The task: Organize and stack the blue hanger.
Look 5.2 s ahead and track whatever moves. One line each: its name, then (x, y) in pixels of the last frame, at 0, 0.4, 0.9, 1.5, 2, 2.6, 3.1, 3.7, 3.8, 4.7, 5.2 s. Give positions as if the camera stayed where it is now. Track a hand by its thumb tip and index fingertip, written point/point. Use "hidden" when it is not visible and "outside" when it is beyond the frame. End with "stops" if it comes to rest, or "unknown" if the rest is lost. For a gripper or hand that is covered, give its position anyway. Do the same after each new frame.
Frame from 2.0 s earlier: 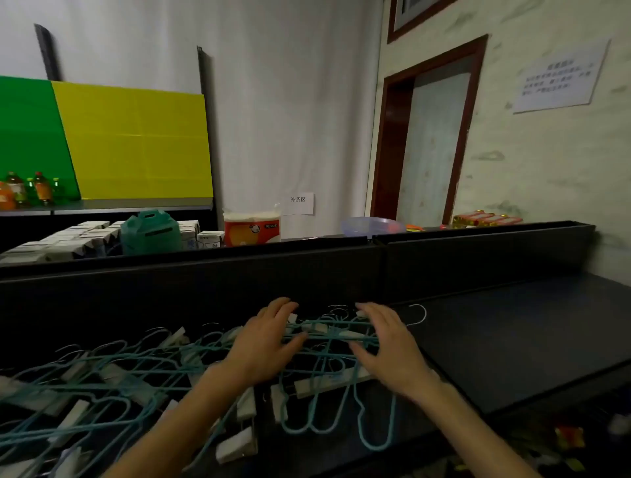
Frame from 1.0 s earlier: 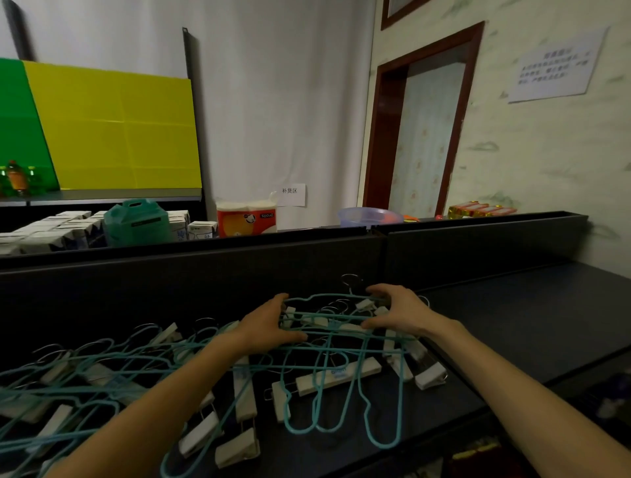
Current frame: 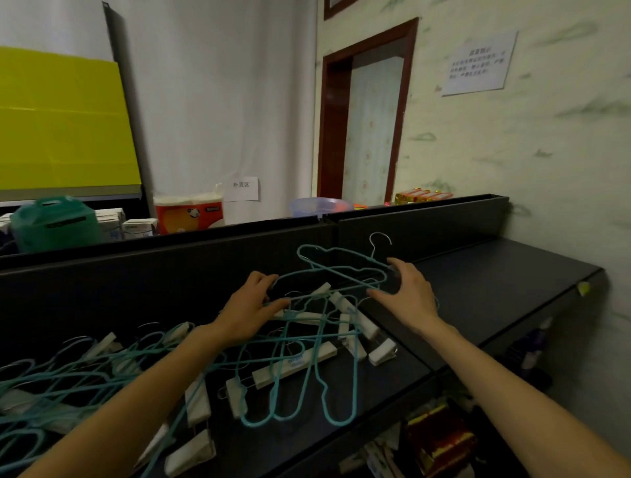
blue plastic hanger: (355, 269) (467, 270) (568, 285) (559, 251) (531, 246) (515, 254) (518, 253) (513, 256) stops
blue plastic hanger: (291, 290) (419, 264) (508, 274) (517, 253) (525, 250) (515, 255) stops
blue plastic hanger: hidden hidden hidden hidden hidden hidden hidden hidden hidden (238, 348) (224, 349)
left hand: (289, 299)/(276, 272) (401, 276)/(382, 254) (503, 278)/(481, 266) (515, 258)/(496, 253) (535, 250)/(504, 243) (527, 256)/(496, 252) (529, 257)/(498, 248) (481, 293)/(440, 289) (464, 319)/(421, 318) (273, 358)/(218, 325) (255, 360)/(214, 315)
right hand: (368, 289)/(388, 260) (481, 293)/(498, 267) (588, 299)/(597, 273) (571, 258)/(571, 239) (546, 251)/(533, 235) (533, 256)/(513, 243) (534, 254)/(516, 242) (495, 266)/(479, 244) (475, 276)/(461, 250) (280, 345)/(260, 309) (284, 332)/(276, 296)

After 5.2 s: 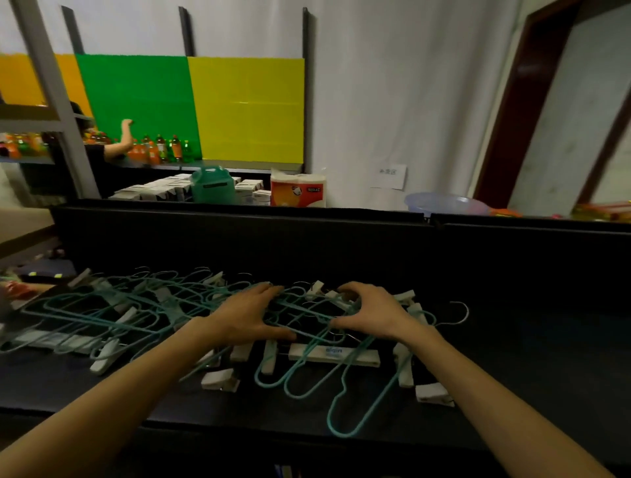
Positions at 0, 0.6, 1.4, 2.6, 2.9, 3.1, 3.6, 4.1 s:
blue plastic hanger: (337, 313) (357, 303) (549, 348) outside outside outside outside outside
blue plastic hanger: (276, 313) (273, 305) (401, 299) outside outside outside outside outside
left hand: (294, 334)/(282, 283) (283, 325)/(280, 281) (427, 326)/(396, 270) outside outside outside outside outside
right hand: (327, 320)/(339, 284) (350, 320)/(382, 286) (534, 385)/(602, 352) outside outside outside outside outside

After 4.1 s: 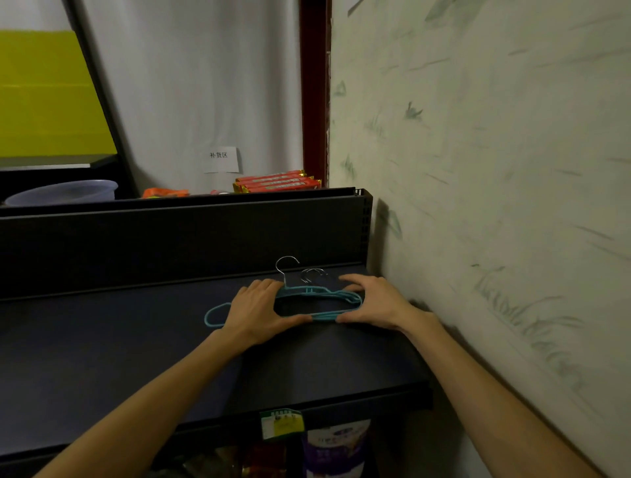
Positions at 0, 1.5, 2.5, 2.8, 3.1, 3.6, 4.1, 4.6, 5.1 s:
blue plastic hanger: (320, 304) (311, 305) (304, 305) stops
blue plastic hanger: (285, 305) (307, 304) stops
left hand: (311, 316)/(284, 283) (289, 324)/(275, 300) (245, 325)/(233, 288) (61, 364)/(54, 317) outside outside outside outside outside
right hand: (335, 318)/(339, 275) (350, 320)/(351, 288) (299, 311)/(323, 268) (140, 339)/(175, 292) outside outside outside outside outside

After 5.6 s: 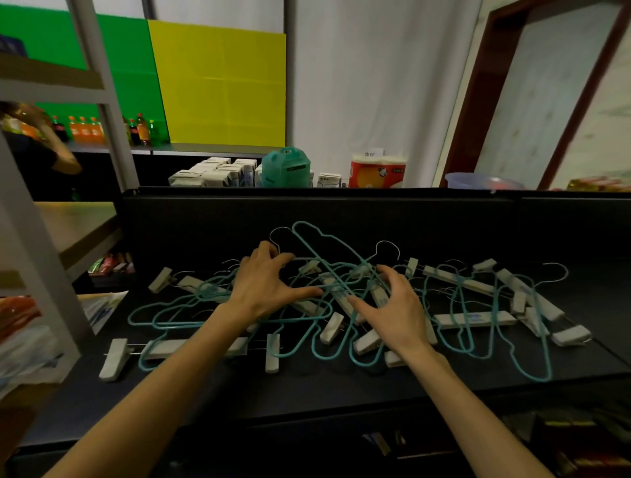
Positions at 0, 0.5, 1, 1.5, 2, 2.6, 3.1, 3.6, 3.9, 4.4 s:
blue plastic hanger: (347, 266) (430, 258) outside outside outside outside outside outside outside outside
blue plastic hanger: (276, 278) (355, 261) outside outside outside outside outside outside outside outside
left hand: (320, 289)/(294, 253) (403, 280)/(370, 235) outside/(625, 272) outside outside outside outside outside outside outside
right hand: (351, 294)/(379, 261) (442, 292)/(465, 261) outside outside outside outside outside outside outside outside

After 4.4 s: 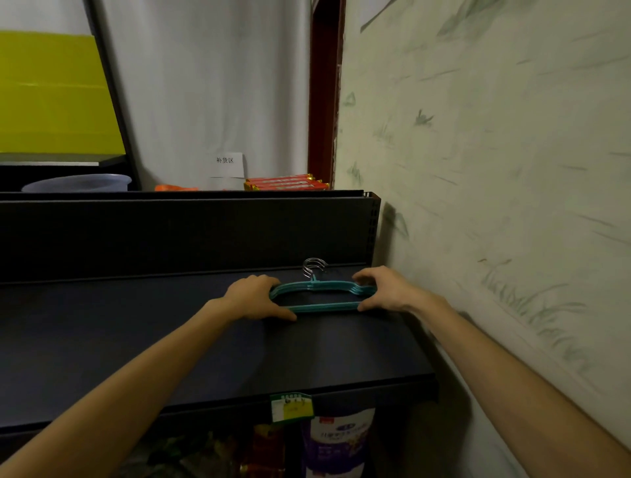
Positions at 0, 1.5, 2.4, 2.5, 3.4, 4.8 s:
blue plastic hanger: (315, 297) (299, 299) stops
blue plastic hanger: (313, 295) (298, 296) stops
left hand: (296, 315)/(282, 287) outside outside outside outside outside
right hand: (359, 310)/(355, 276) outside outside outside outside outside

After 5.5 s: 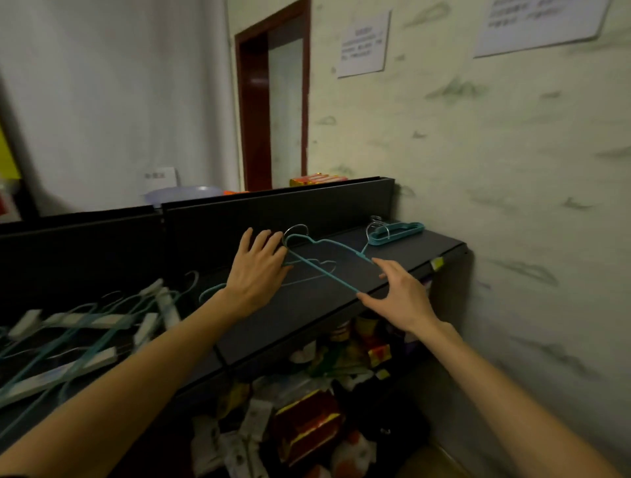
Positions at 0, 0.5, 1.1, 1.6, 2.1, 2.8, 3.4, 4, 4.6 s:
blue plastic hanger: (345, 264) (417, 217) (404, 222) (397, 228) (400, 228) (403, 229) (401, 228) (413, 223) hidden
blue plastic hanger: (271, 279) (369, 219) (379, 205) (393, 207) (406, 218) (407, 224) (403, 225) (412, 221) hidden
left hand: (289, 267)/(281, 250) (368, 213)/(363, 192) (371, 198)/(361, 187) (385, 202)/(380, 210) (399, 213)/(387, 224) (409, 236)/(386, 230) (392, 241)/(373, 234) (381, 233)/(355, 223) (210, 380)/(144, 380)
right hand: (357, 291)/(372, 255) (431, 238)/(438, 216) (419, 228)/(407, 214) (410, 226)/(399, 206) (420, 219)/(421, 205) (410, 237)/(399, 222) (410, 235)/(396, 220) (395, 228)/(387, 214) (240, 338)/(222, 303)

